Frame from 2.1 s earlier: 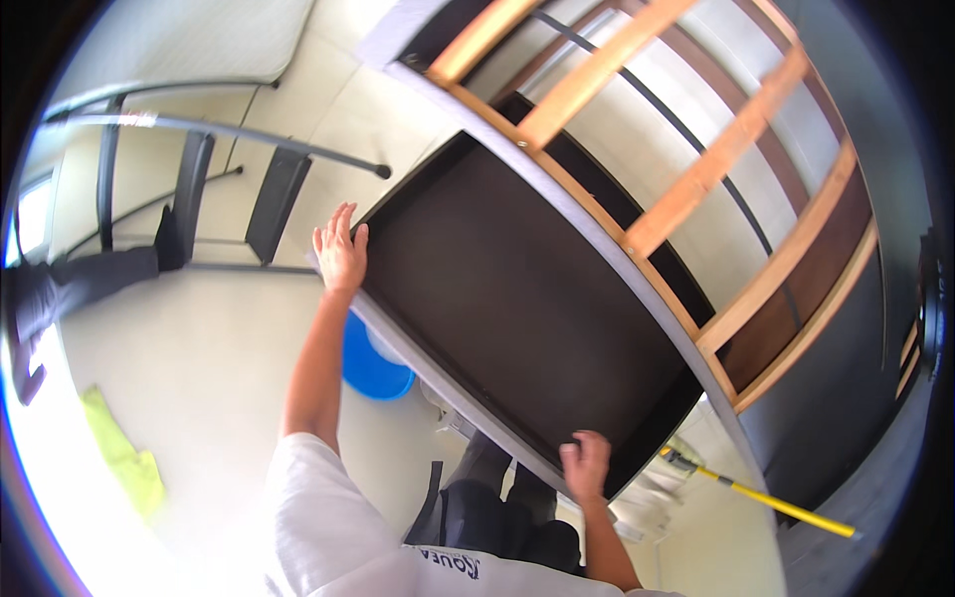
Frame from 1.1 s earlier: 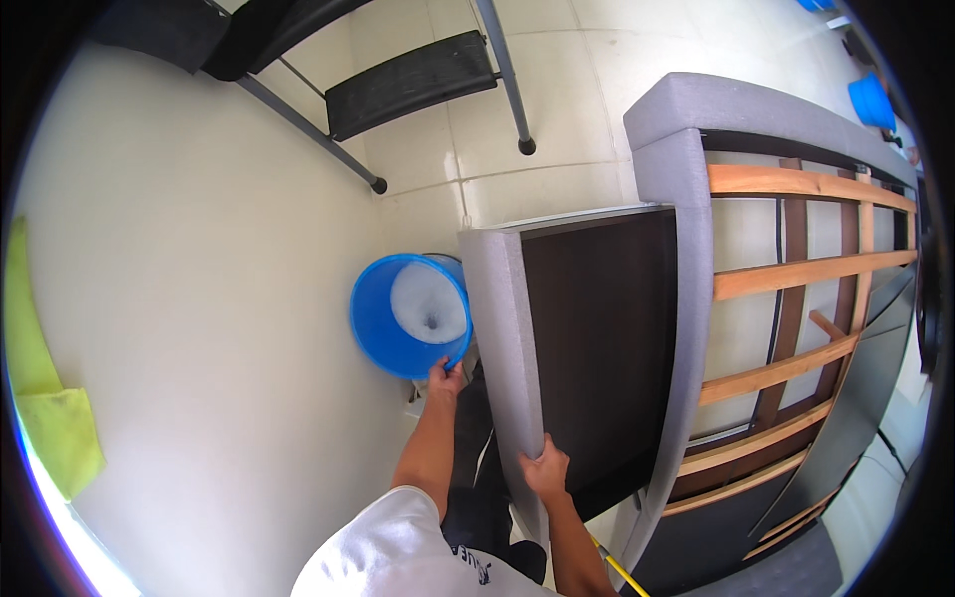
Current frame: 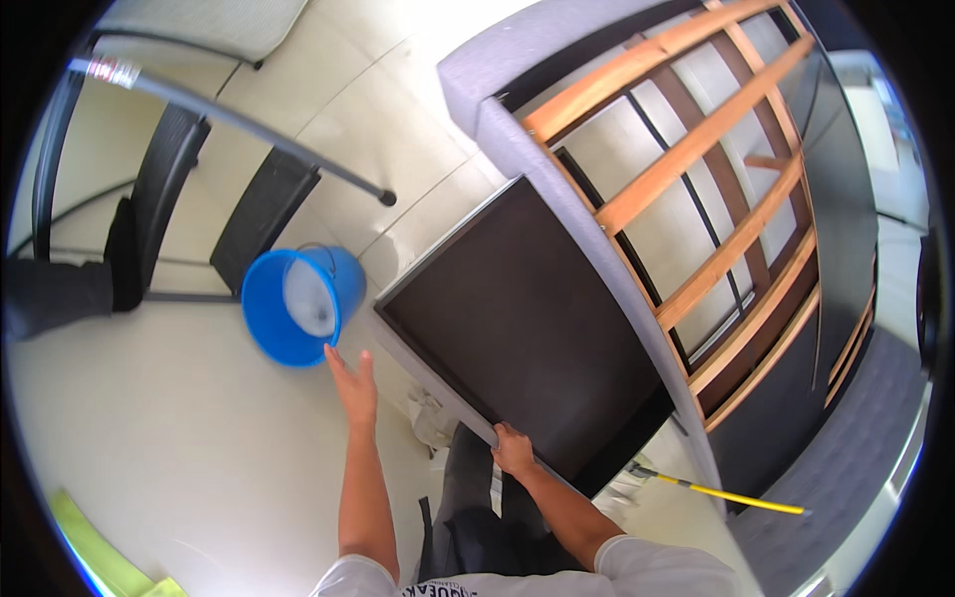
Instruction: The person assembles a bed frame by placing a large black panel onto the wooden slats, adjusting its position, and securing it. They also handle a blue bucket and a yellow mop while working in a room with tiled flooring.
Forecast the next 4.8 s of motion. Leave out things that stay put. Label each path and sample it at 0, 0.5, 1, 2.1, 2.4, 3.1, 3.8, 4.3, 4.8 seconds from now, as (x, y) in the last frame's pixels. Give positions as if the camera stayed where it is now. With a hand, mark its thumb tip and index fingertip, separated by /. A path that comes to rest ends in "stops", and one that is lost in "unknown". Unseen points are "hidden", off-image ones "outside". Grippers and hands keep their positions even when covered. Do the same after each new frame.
large black drawer with grey front: (545, 328) (564, 331) (584, 348) (637, 308) (667, 294) (704, 265) stops
left hand: (367, 353)/(326, 345) (443, 358)/(424, 350) (425, 350)/(421, 347) (498, 258)/(498, 266) (544, 237)/(550, 243) (506, 370)/(487, 368) (748, 453)/(728, 427) (734, 535)/(736, 499) (713, 513)/(716, 466)
right hand: (494, 447)/(496, 430) (486, 413)/(486, 402) (598, 446)/(610, 448) (641, 446)/(629, 439) (676, 440)/(659, 418) (572, 498)/(564, 500) outside outside outside

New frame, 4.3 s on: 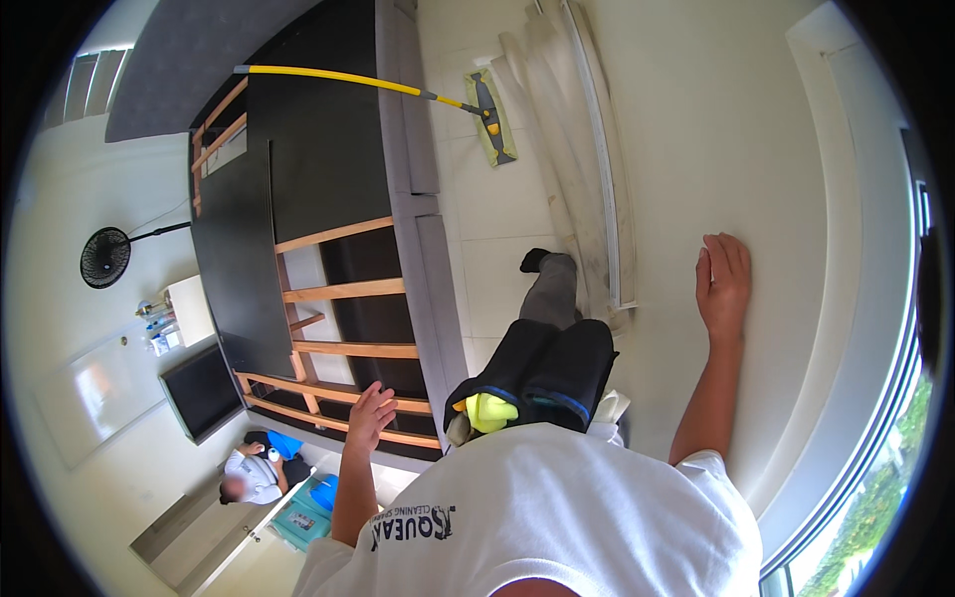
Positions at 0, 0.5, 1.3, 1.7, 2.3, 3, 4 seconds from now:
left hand: (377, 393)/(378, 385) (402, 434)/(401, 427) (455, 461)/(456, 454) (480, 464)/(480, 458) (427, 422)/(427, 417) (437, 345)/(447, 345) (421, 365)/(417, 365)
right hand: (710, 251)/(712, 237) (700, 254)/(699, 243) (704, 235)/(706, 232) (608, 203)/(611, 194) (406, 265)/(410, 259) (429, 318)/(440, 304) (410, 308)/(403, 306)

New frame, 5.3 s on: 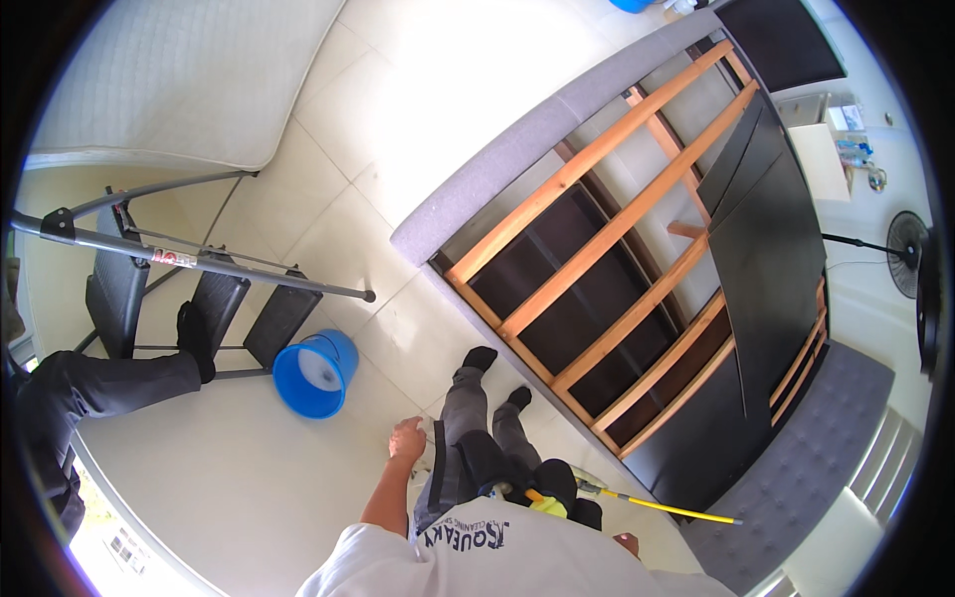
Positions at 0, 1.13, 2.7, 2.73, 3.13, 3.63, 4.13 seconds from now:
left hand: (420, 431)/(420, 419) (436, 430)/(436, 418) (560, 444)/(566, 433) (567, 455)/(573, 444) (613, 478)/(618, 468) (642, 501)/(644, 495) (601, 478)/(596, 470)
right hand: (611, 540)/(613, 541) (586, 560)/(584, 561) (484, 566)/(483, 564) (488, 567)/(487, 565) (541, 568)/(538, 565) (558, 576)/(553, 574) (618, 525)/(613, 524)

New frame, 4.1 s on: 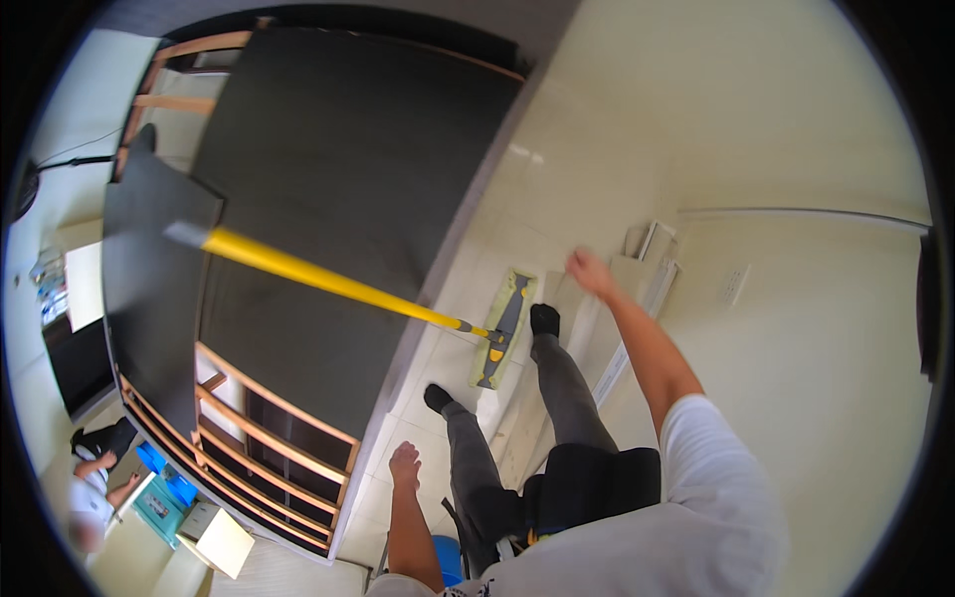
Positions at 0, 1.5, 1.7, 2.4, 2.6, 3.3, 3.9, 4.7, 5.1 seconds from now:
flat mop with yellow handle: (388, 301) (388, 301) (388, 301) (522, 254) (539, 267) (653, 209) (655, 226) stops
black drawer with grey front: hidden (466, 271) (478, 276) (437, 296) (426, 302) hidden hidden (411, 346) (411, 346)
left hand: (404, 445)/(404, 439) (403, 420)/(402, 423) (417, 425)/(416, 425) (398, 421)/(398, 413) (376, 413)/(372, 404) (397, 479)/(399, 481) (376, 487)/(366, 478) (346, 454)/(328, 438) (339, 453)/(328, 440)
right hand: (571, 263)/(574, 266) (493, 234)/(474, 236) (507, 241)/(487, 243) (523, 264)/(509, 278) (547, 275)/(542, 287) (660, 204)/(659, 208) (483, 349)/(481, 346) (452, 461)/(449, 463) (444, 468)/(441, 468)

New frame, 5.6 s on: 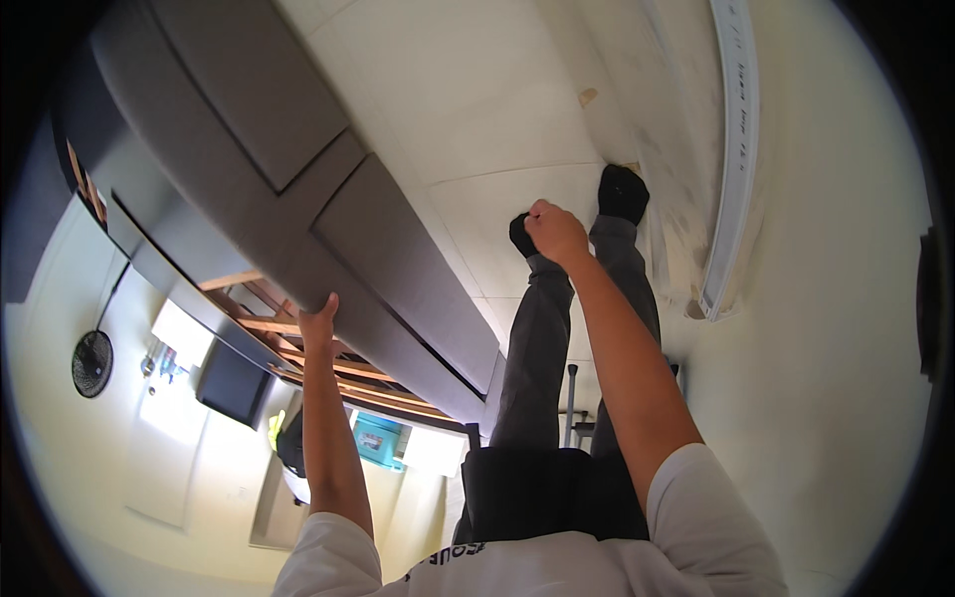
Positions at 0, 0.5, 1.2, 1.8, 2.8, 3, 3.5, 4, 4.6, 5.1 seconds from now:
large black drawer with grey front: (391, 284) (391, 284) (405, 246) (430, 227) (467, 194) (461, 185) (482, 194) (495, 182) (495, 179) (514, 190)
left hand: (335, 296)/(322, 285) (349, 283)/(319, 274) (468, 397)/(451, 390) (474, 324)/(468, 323) (547, 367)/(544, 374) (557, 363)/(561, 363) (575, 378)/(578, 373) (553, 360)/(556, 360) (563, 364)/(564, 368) (576, 370)/(575, 370)
right hand: (533, 221)/(536, 216) (411, 262)/(391, 260) (421, 254)/(407, 239) (427, 230)/(404, 224) (405, 128)/(388, 106) (413, 122)/(398, 98) (453, 123)/(447, 109) (404, 86)/(442, 81) (414, 81)/(448, 80) (446, 85)/(473, 84)

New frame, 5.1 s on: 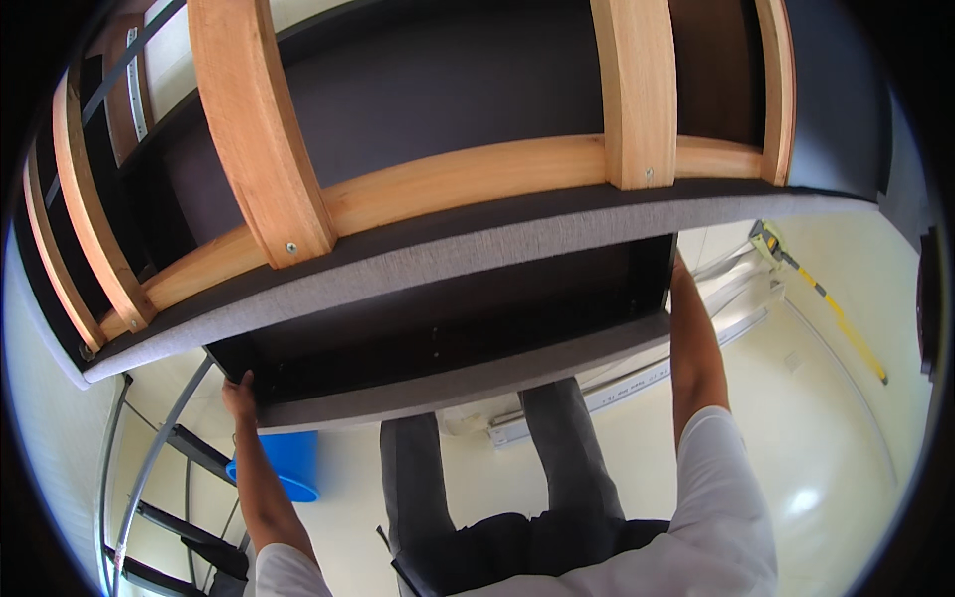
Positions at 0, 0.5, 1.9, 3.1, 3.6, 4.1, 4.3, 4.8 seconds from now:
large black drawer with grey front: (440, 187) (400, 221) (413, 189) (441, 268) (428, 272) (418, 301) (413, 329) (418, 336)
left hand: (249, 373)/(239, 369) (279, 429)/(259, 404) (189, 442)/(197, 426) (281, 283)/(271, 236) (294, 197)/(284, 184) (313, 212)/(307, 193) stops
right hand: (657, 227)/(637, 231) (569, 338)/(562, 345) (438, 347)/(437, 354) (440, 413)/(447, 418) (461, 420)/(467, 417) (476, 426)/(483, 419) (480, 429)/(486, 421) (477, 435)/(481, 425)

